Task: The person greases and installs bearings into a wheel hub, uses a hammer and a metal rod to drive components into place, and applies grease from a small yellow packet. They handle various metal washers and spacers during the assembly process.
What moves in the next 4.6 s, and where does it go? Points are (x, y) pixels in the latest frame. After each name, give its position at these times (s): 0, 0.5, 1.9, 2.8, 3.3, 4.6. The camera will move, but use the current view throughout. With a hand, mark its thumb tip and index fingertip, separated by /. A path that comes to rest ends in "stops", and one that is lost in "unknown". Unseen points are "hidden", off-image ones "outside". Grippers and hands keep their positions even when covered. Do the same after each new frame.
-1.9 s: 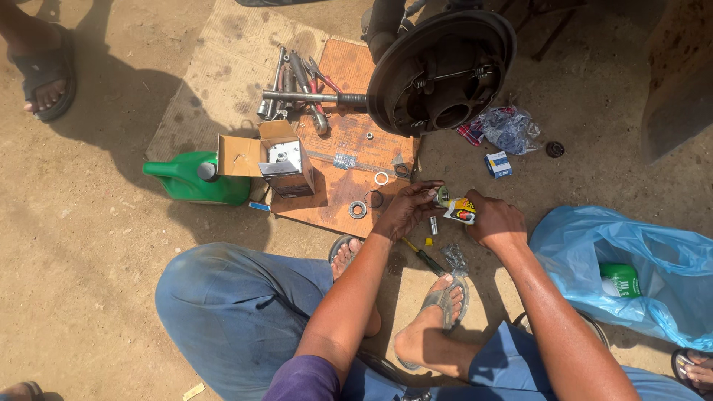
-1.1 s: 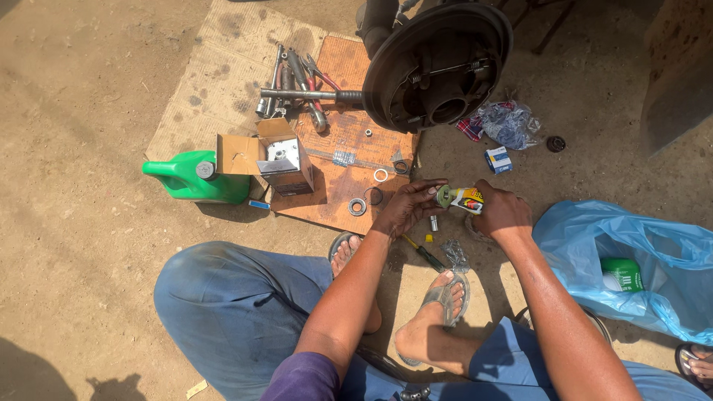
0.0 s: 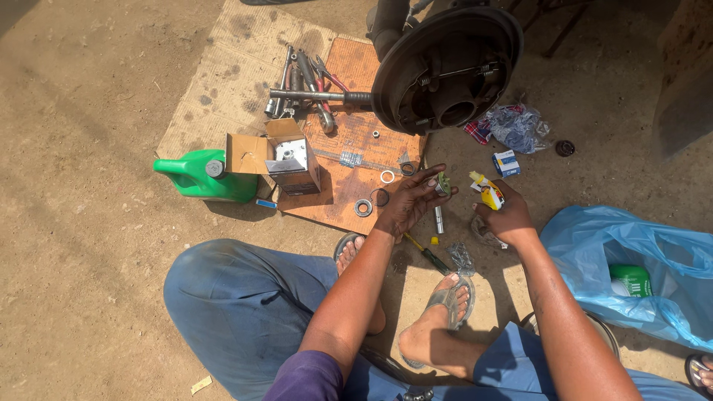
steel ball bearing: (442, 185) (447, 181) (465, 193) (465, 195) (463, 195) (459, 190)
left hand: (435, 182)/(445, 167) (442, 180)/(441, 177) (454, 192)/(452, 188) (454, 190)/(462, 185) (453, 187)/(460, 176) (446, 181)/(455, 173)
right hand: (475, 206)/(481, 189) (460, 206)/(466, 196) (475, 198)/(482, 181) (476, 198)/(479, 182) (475, 198)/(479, 182) (469, 199)/(475, 181)

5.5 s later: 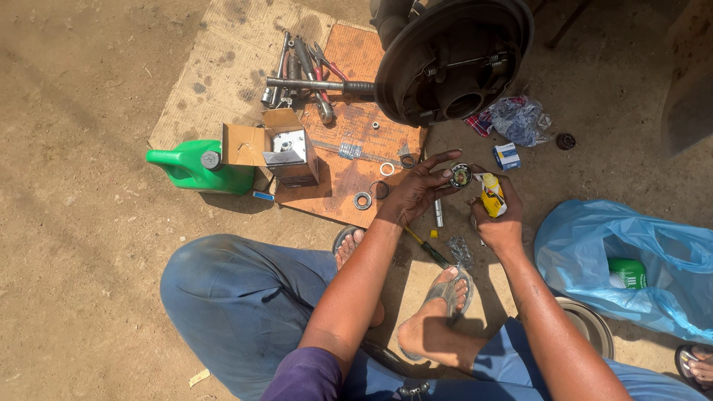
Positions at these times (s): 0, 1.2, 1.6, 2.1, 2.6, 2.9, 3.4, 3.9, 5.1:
steel ball bearing: (460, 175) (456, 169) (458, 170) (458, 172) (457, 178) (460, 182) (466, 180) (478, 181) (480, 180)
yellow grease packet: (492, 197) (453, 217) (447, 215) (460, 217) (452, 225) (461, 248) (465, 248) (486, 229) (470, 246)
left hand: (451, 173)/(458, 154) (447, 166)/(448, 154) (452, 168)/(450, 157) (450, 171)/(449, 156) (449, 176)/(451, 163) (452, 176)/(454, 163) (455, 176)/(456, 163) (469, 183)/(468, 164) (469, 177)/(470, 157)
right hand: (475, 202)/(479, 174) (462, 234)/(456, 198) (459, 233)/(460, 202) (471, 233)/(460, 198) (473, 236)/(467, 210) (471, 246)/(469, 234) (482, 263)/(470, 230) (475, 239)/(475, 215) (493, 253)/(486, 232)

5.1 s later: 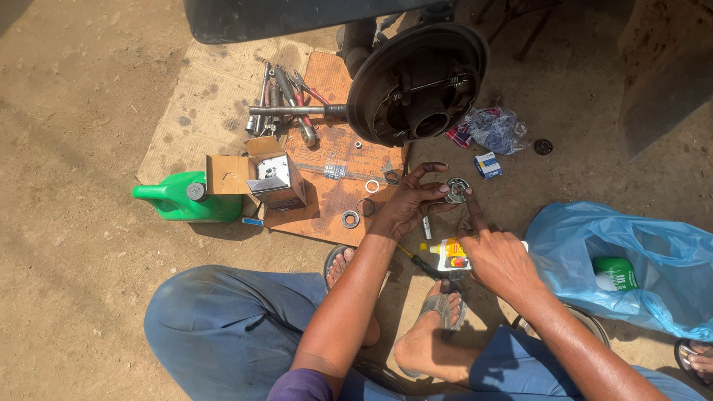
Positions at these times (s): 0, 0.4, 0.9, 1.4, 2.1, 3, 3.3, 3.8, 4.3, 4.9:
steel ball bearing: (457, 190) (459, 195) (457, 197) (460, 195) (467, 205) (468, 207) (468, 206) (464, 207) (465, 212) (432, 184)
yellow grease packet: (456, 255) (456, 251) (466, 255) (453, 256) (501, 217) (489, 224) (491, 226) (497, 221) (501, 221) (381, 234)
left hand: (446, 189)/(445, 169) (448, 191)/(448, 172) (448, 193)/(447, 174) (449, 192)/(445, 174) (463, 212)/(457, 190) (461, 211)/(453, 193) (459, 206)/(448, 193) (456, 206)/(445, 192) (455, 208)/(444, 192) (417, 184)/(413, 167)
right hand: (478, 261)/(469, 241) (474, 250)/(472, 242) (483, 271)/(466, 234) (468, 270)/(460, 243) (509, 234)/(514, 205) (497, 243)/(503, 213) (494, 246)/(501, 216) (502, 242)/(510, 213) (508, 237)/(515, 210) (386, 212)/(393, 195)

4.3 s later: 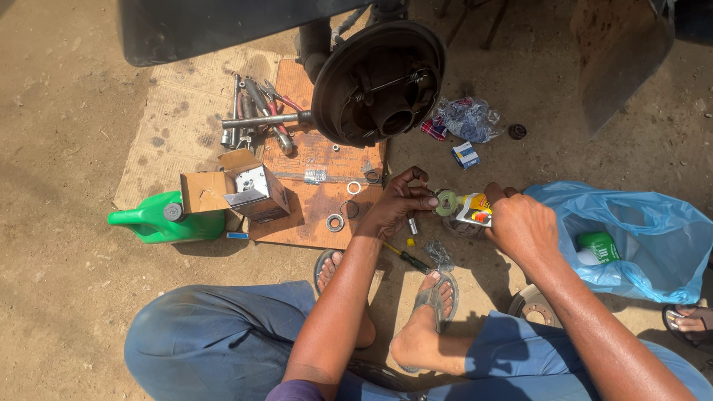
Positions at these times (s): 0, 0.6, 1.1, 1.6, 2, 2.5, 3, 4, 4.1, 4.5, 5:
steel ball bearing: (446, 203) (412, 179) (423, 183) (431, 198) (436, 200) (436, 182) (440, 192) (444, 193) (444, 192) (445, 199) (450, 186)
yellow grease packet: (477, 209) (368, 232) (348, 205) stops
left hand: (435, 200)/(425, 185) (396, 180)/(391, 163) (412, 180)/(403, 170) (422, 188)/(416, 179) (424, 192)/(434, 180) (421, 173)/(434, 160) (436, 182)/(440, 172) (440, 193)/(440, 183) (438, 192)/(435, 183) (442, 200)/(441, 188) (445, 189)/(442, 173)
right hand: (491, 224)/(496, 196) (373, 210)/(378, 191) (457, 199)/(439, 177) (470, 213)/(433, 198) (469, 203)/(441, 199) (451, 215)/(446, 182) (451, 196)/(449, 184) (450, 189)/(451, 178) (448, 196)/(451, 182) (452, 189)/(452, 185) (456, 185)/(457, 177)

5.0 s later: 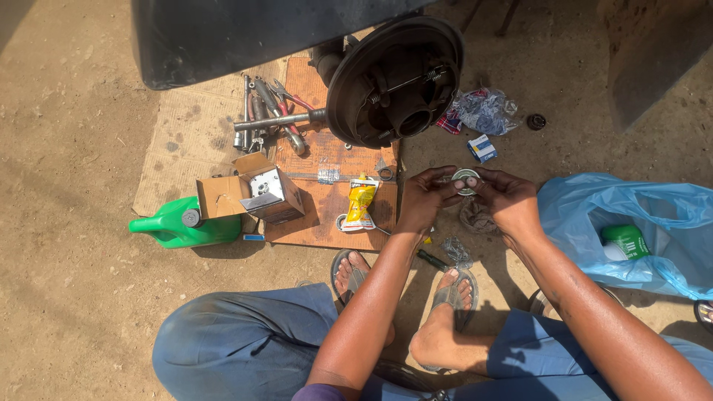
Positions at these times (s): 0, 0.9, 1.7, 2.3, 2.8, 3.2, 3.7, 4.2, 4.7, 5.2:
steel ball bearing: (466, 182) (457, 194) (465, 197) (466, 203) (468, 202) (464, 199) (465, 191) (466, 192) (467, 195) (461, 197)
left hand: (461, 185)/(457, 169) (457, 198)/(452, 183) (459, 205)/(457, 188) (462, 215)/(444, 184) (463, 212)/(462, 188) (462, 209)/(456, 197) (458, 200)/(453, 190) (459, 199)/(452, 188) (462, 197)/(459, 188) (456, 209)/(456, 193)
right hand: (473, 181)/(473, 172) (471, 178)/(469, 176) (477, 197)/(473, 182) (466, 200)/(463, 190) (474, 201)/(472, 192) (467, 195)/(467, 187) (469, 189)/(470, 174) (472, 195)/(467, 184) (475, 203)/(473, 184) (476, 208)/(473, 191)

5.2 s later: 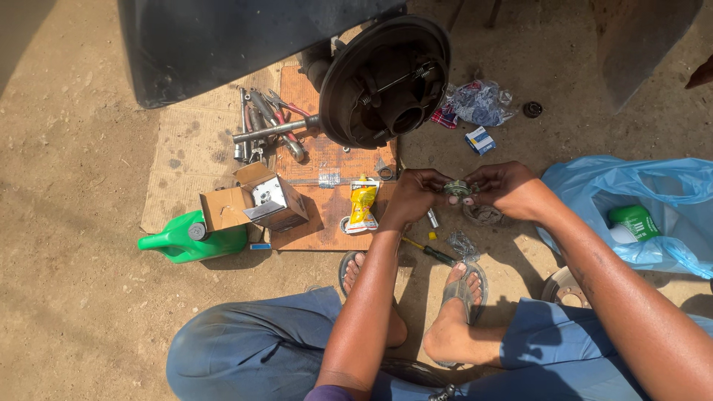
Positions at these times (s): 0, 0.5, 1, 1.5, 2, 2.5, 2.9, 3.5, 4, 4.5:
steel ball bearing: (457, 189) (464, 185) (457, 188) (457, 168) (456, 177) (453, 184) (443, 172) (442, 162) (406, 121) (403, 119)
left hand: (453, 202)/(452, 186) (456, 192)/(457, 179) (448, 189)/(445, 181) (450, 179)/(441, 171) (446, 178)/(436, 143) (443, 183)/(427, 139) (427, 171)/(415, 138) (435, 161)/(434, 149) (398, 134)/(383, 120) (396, 126)/(385, 116)
right hand: (473, 199)/(469, 183) (480, 194)/(473, 179) (471, 201)/(455, 174) (465, 173)/(461, 166) (465, 181)/(463, 169) (476, 193)/(465, 167) (472, 192)/(462, 173) (452, 168)/(453, 154) (414, 124)/(419, 111) (415, 121)/(419, 117)

